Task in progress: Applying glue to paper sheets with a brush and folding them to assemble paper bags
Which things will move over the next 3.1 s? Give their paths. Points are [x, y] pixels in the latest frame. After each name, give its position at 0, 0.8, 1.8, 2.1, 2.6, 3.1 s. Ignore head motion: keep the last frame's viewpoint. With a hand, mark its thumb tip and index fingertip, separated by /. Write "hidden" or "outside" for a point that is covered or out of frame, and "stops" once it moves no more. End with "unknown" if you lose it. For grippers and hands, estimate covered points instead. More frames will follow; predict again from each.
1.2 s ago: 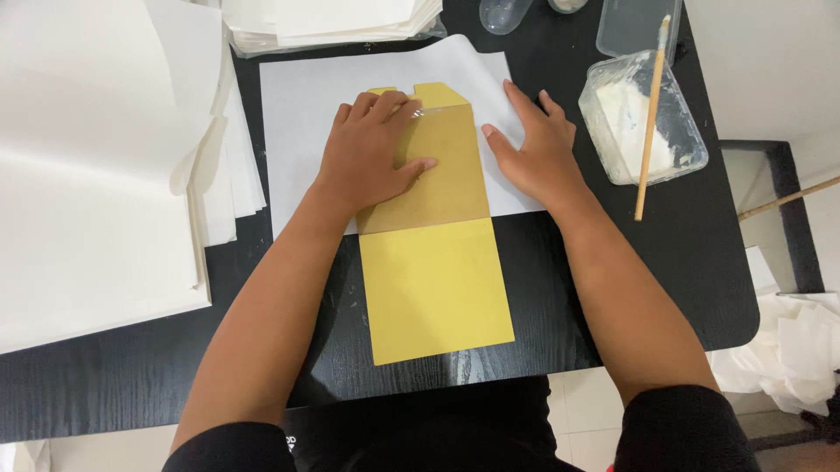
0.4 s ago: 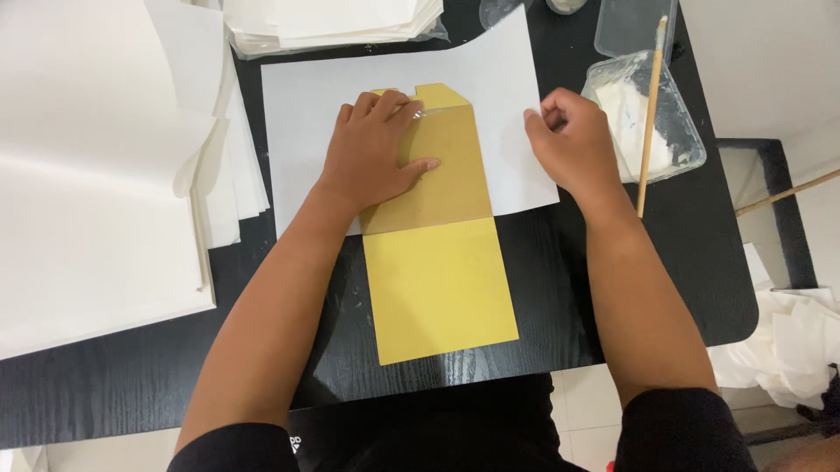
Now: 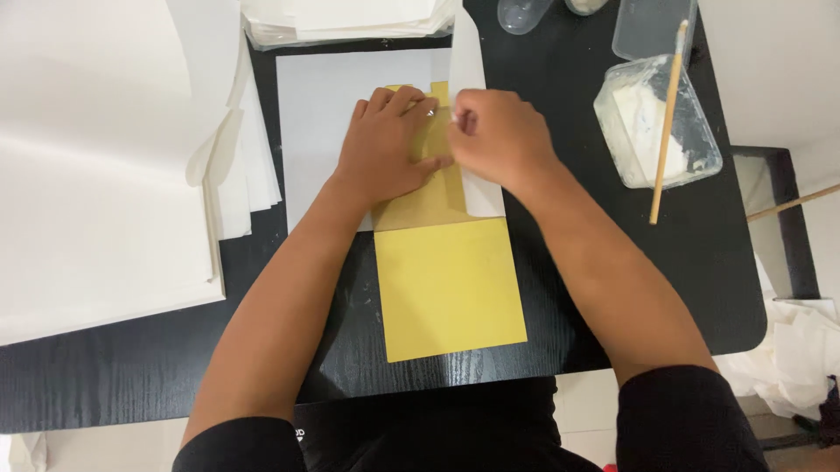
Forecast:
left hand: [440, 161]/[432, 108] [439, 148]/[426, 106] [439, 153]/[430, 103] [434, 151]/[449, 107] [488, 101]/[484, 61] [483, 129]/[492, 84]
right hand: [463, 129]/[464, 133] [476, 168]/[467, 142] [490, 208]/[488, 149] stops

